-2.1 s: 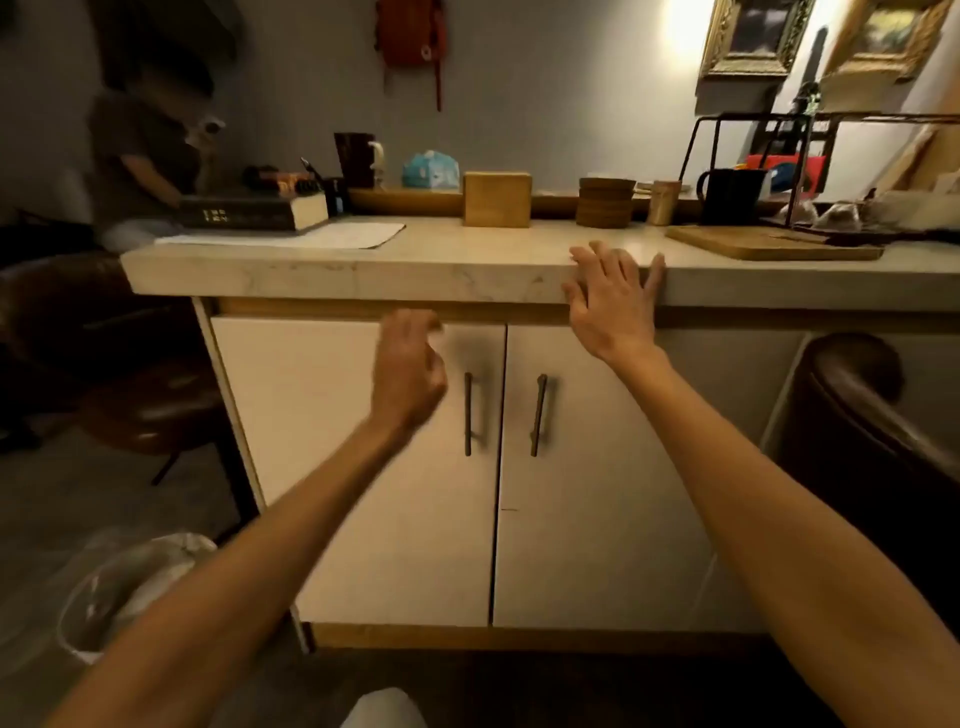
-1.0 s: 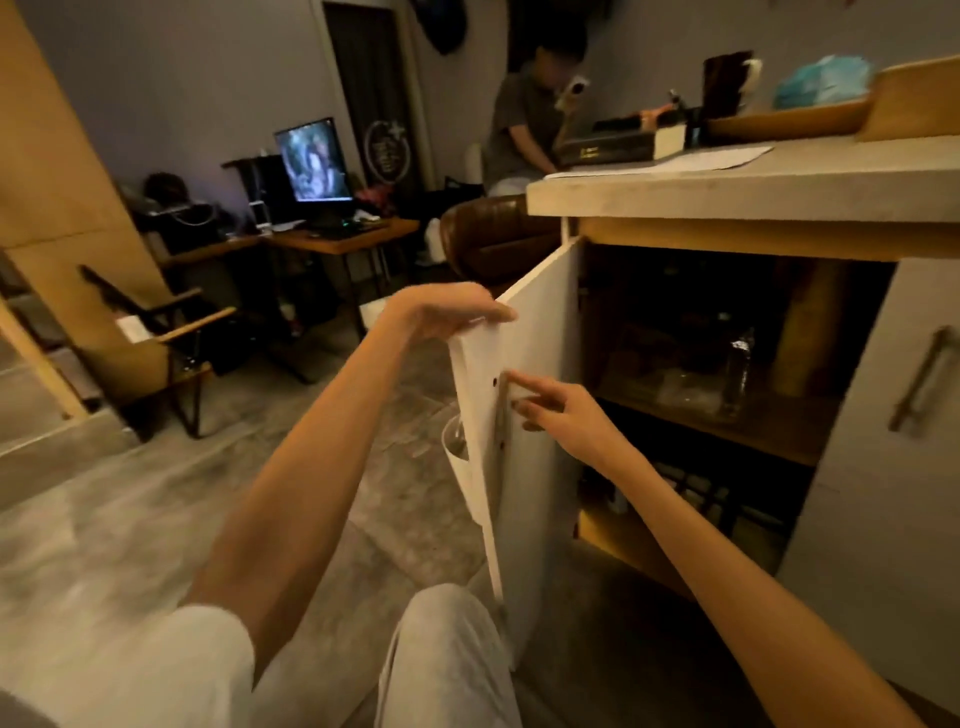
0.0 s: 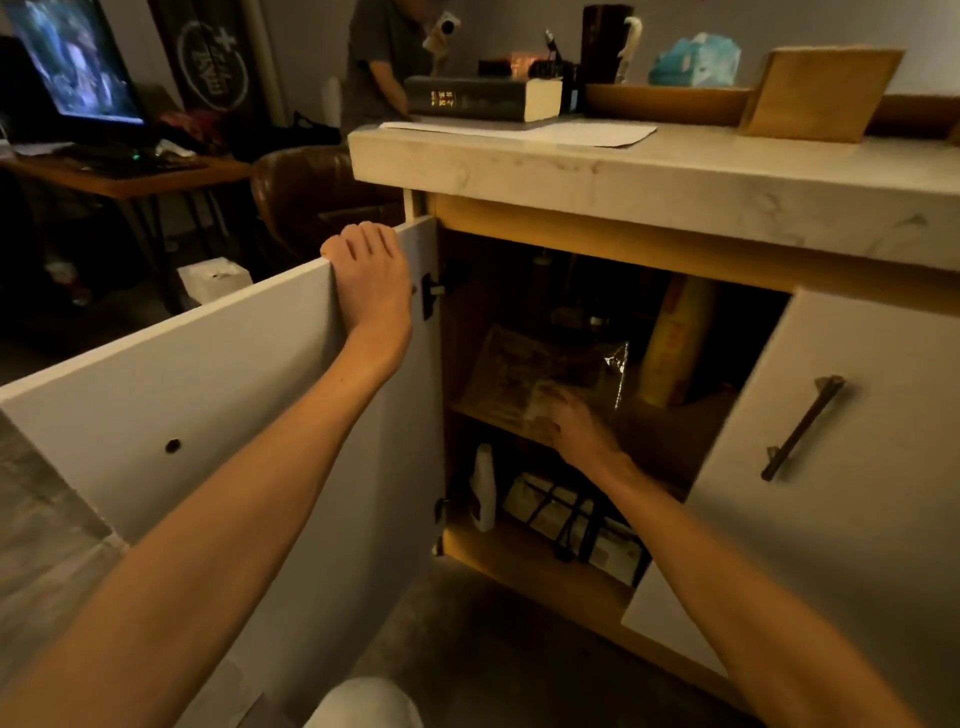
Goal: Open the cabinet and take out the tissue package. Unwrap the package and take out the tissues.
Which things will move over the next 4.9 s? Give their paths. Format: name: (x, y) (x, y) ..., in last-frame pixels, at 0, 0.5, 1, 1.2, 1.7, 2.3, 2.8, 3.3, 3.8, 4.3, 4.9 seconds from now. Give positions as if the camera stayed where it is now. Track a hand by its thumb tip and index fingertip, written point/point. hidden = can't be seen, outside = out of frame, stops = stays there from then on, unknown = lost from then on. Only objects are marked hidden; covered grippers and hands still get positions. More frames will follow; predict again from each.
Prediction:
white cabinet door: (307, 480) (296, 502) (305, 496) (316, 489) (341, 508) (413, 569) (525, 460) (533, 430) (510, 338) stops
clear plastic bag: (547, 383) (563, 388) (547, 399) (538, 403) (529, 345) (712, 429) outside (923, 616) (699, 527) hidden hidden
stack of white tissues: (552, 402) (549, 400) (530, 414) (524, 422) (523, 374) (697, 483) (911, 584) (899, 621) (692, 533) hidden hidden
left hand: (397, 299)/(360, 260) (393, 287)/(364, 250) (399, 297)/(361, 250) (388, 295)/(363, 250) (348, 282)/(354, 319) (421, 410)/(448, 368) (746, 370)/(621, 319) (729, 380)/(644, 291) (633, 373)/(684, 460) unknown
right hand: (542, 425)/(535, 392) (516, 447)/(536, 378) (529, 459)/(526, 382) (530, 447)/(535, 405) (518, 363)/(527, 330) (701, 472)/(718, 392) (932, 584)/(940, 545) (935, 627)/(896, 597) (718, 531)/(675, 512) unknown

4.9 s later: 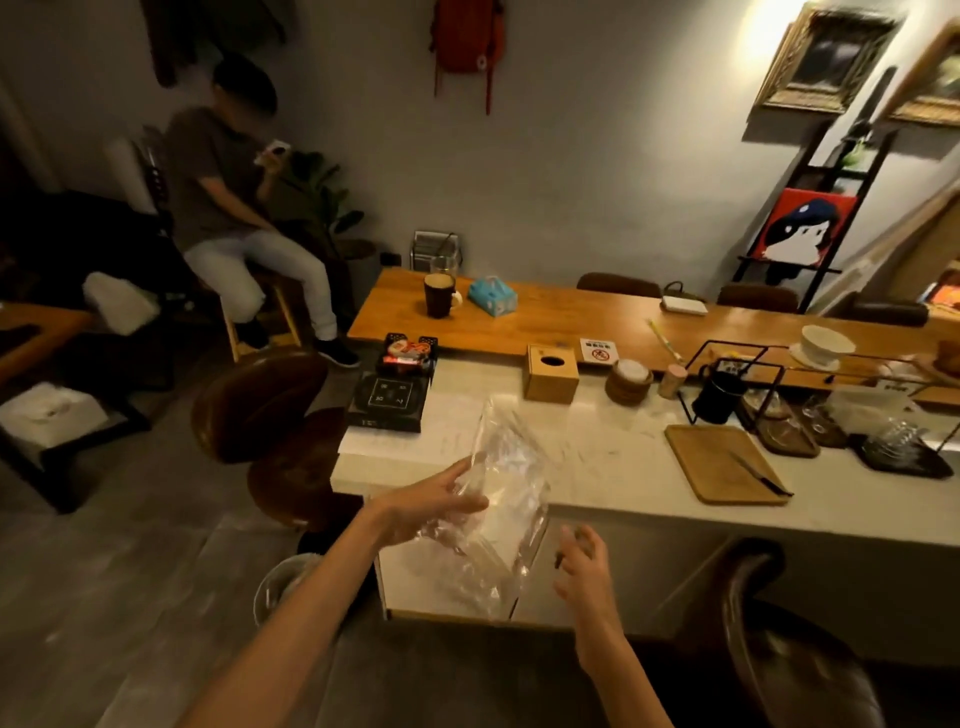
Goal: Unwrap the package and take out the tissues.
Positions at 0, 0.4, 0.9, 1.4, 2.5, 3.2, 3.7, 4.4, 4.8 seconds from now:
clear plastic bag: (492, 510) (579, 434) (581, 386) (574, 368) (569, 350) (575, 327) (575, 317) (553, 339) (563, 335)
stack of white tissues: (502, 495) (568, 450) (559, 401) (562, 384) (566, 373) (554, 337) (554, 345) (540, 363) (545, 355)
left hand: (491, 503)/(487, 451) (543, 415)/(557, 372) (550, 351)/(569, 349) (561, 325)/(562, 333) (539, 313)/(541, 315) (557, 282)/(565, 285) (546, 296)/(557, 295) (530, 288)/(540, 258) (556, 295)/(565, 286)
right hand: (555, 522)/(569, 522) (619, 434)/(573, 435) (612, 440)/(625, 441) (591, 326)/(591, 325) (605, 309)/(600, 306) (561, 276)/(554, 274) (606, 238)/(596, 238) (582, 322)/(578, 321) (581, 322)/(581, 315)

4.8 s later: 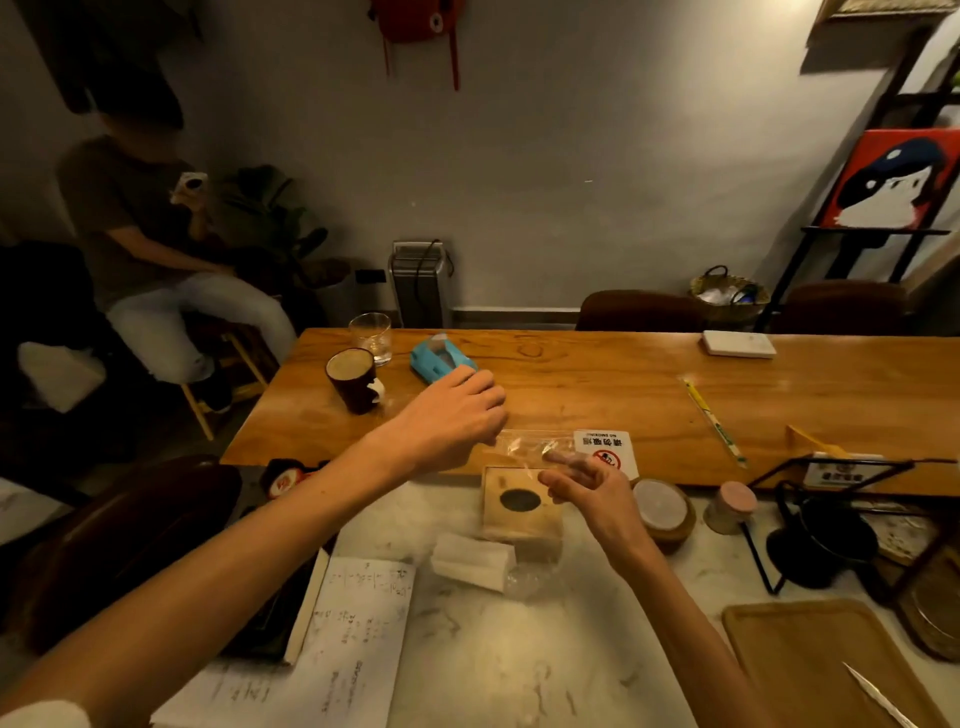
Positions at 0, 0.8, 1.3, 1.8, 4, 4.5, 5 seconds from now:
clear plastic bag: (510, 510) (489, 478) (505, 503) (500, 587) (509, 635) (513, 606) (512, 618)
stack of white tissues: (473, 561) (502, 560) (506, 558) (493, 610) hidden (502, 607) (494, 624)
left hand: (492, 430)/(510, 409) (555, 365)/(561, 369) (506, 428)/(511, 435) (514, 528)/(522, 526) (542, 565)/(536, 542) (522, 529)/(521, 513) (527, 536)/(527, 523)
right hand: (544, 477)/(546, 458) (544, 472)/(546, 442) (625, 462)/(617, 429) (547, 632)/(532, 556) unknown

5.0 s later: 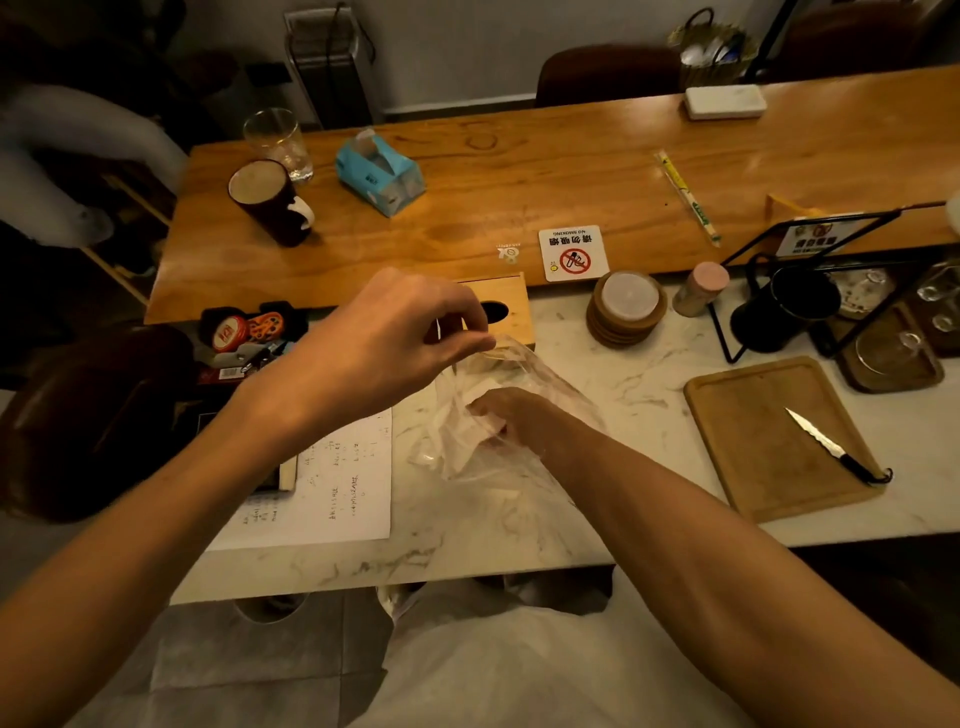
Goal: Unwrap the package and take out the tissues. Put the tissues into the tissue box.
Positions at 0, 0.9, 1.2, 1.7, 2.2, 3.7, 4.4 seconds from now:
clear plastic bag: (487, 420) (443, 416) (443, 421) (442, 432) (436, 419) (483, 451) (423, 434)
stack of white tissues: (473, 428) (654, 356) (627, 432) (640, 449) stops
left hand: (495, 338)/(494, 326) (422, 331)/(426, 321) (418, 335)/(418, 325) (428, 365)/(431, 346) (318, 464)/(341, 399) (483, 317)/(485, 322) (491, 318)/(494, 321)
right hand: (466, 417)/(480, 416) (675, 374)/(656, 358) (626, 437)/(647, 439) (522, 434)/(530, 330) (500, 361)/(487, 338) (535, 441)/(545, 386) (543, 437)/(548, 382)

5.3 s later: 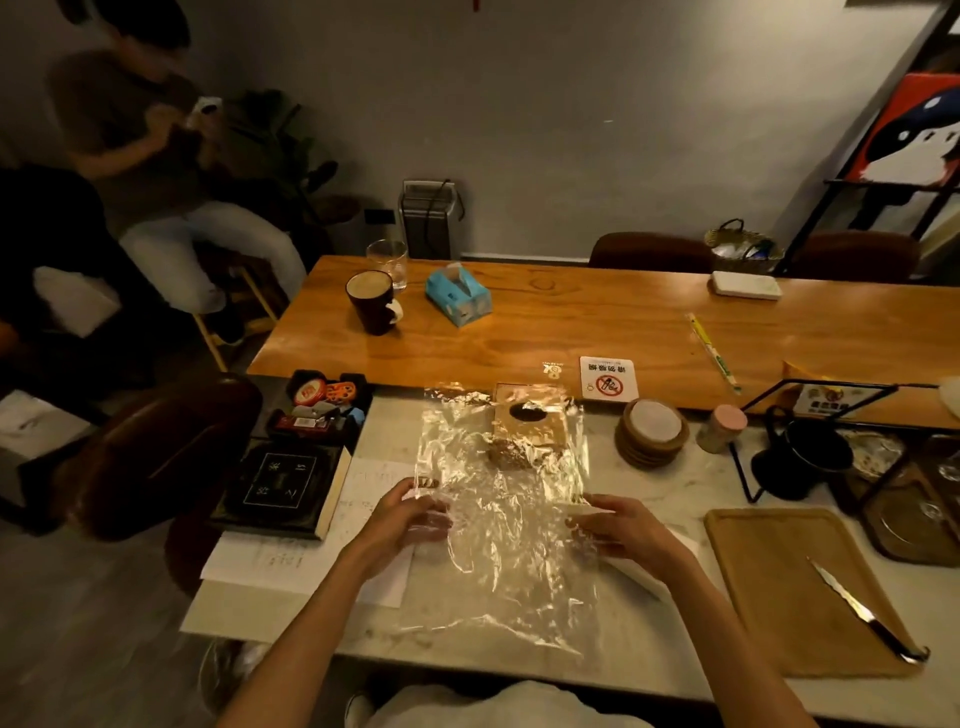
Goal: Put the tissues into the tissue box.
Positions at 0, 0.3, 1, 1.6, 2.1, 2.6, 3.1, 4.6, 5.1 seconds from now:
clear plastic bag: (502, 518) (508, 527) (513, 539) (361, 501) stops
wooden tissue box with hinged lid: (530, 423) (530, 423) (530, 423) (530, 423) (530, 423) (532, 454) (523, 527) (522, 519) (522, 519)
left hand: (435, 502)/(440, 490) (434, 500)/(444, 484) (416, 485)/(441, 480) (277, 518)/(286, 497) (414, 458)/(417, 421) (502, 434)/(503, 437) (480, 540)/(480, 511) (644, 527)/(612, 498) (632, 561)/(640, 531)
right hand: (580, 517)/(575, 499) (588, 510)/(573, 493) (599, 500)/(578, 486) (627, 527)/(603, 500) (596, 451)/(594, 437) (573, 435)/(555, 450) (548, 560)/(554, 526) (690, 556)/(694, 590) (670, 584)/(678, 567)

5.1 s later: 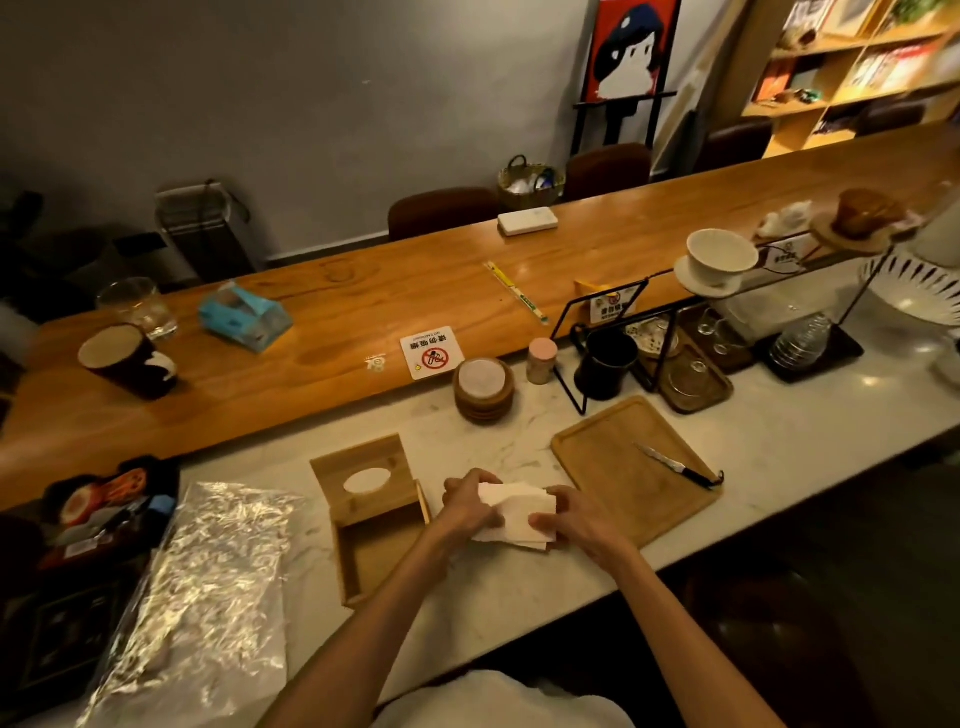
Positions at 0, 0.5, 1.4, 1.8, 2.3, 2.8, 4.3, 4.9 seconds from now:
stack of white tissues: (514, 513) (529, 513) (506, 503) (504, 505) (380, 533) (388, 566) (370, 571) (387, 556)
left hand: (499, 518)/(499, 487) (510, 538)/(502, 472) (297, 551)/(318, 519) (349, 563)/(343, 521) (343, 569)/(352, 526) (339, 584)/(352, 541) (342, 579)/(342, 544) (329, 553)/(335, 527)
right hand: (534, 524)/(538, 503) (530, 531)/(566, 477) (498, 509)/(493, 486) (497, 515)/(490, 508) (383, 547)/(355, 503) (384, 576)/(382, 555) (372, 560)/(350, 543) (432, 486)/(438, 476)

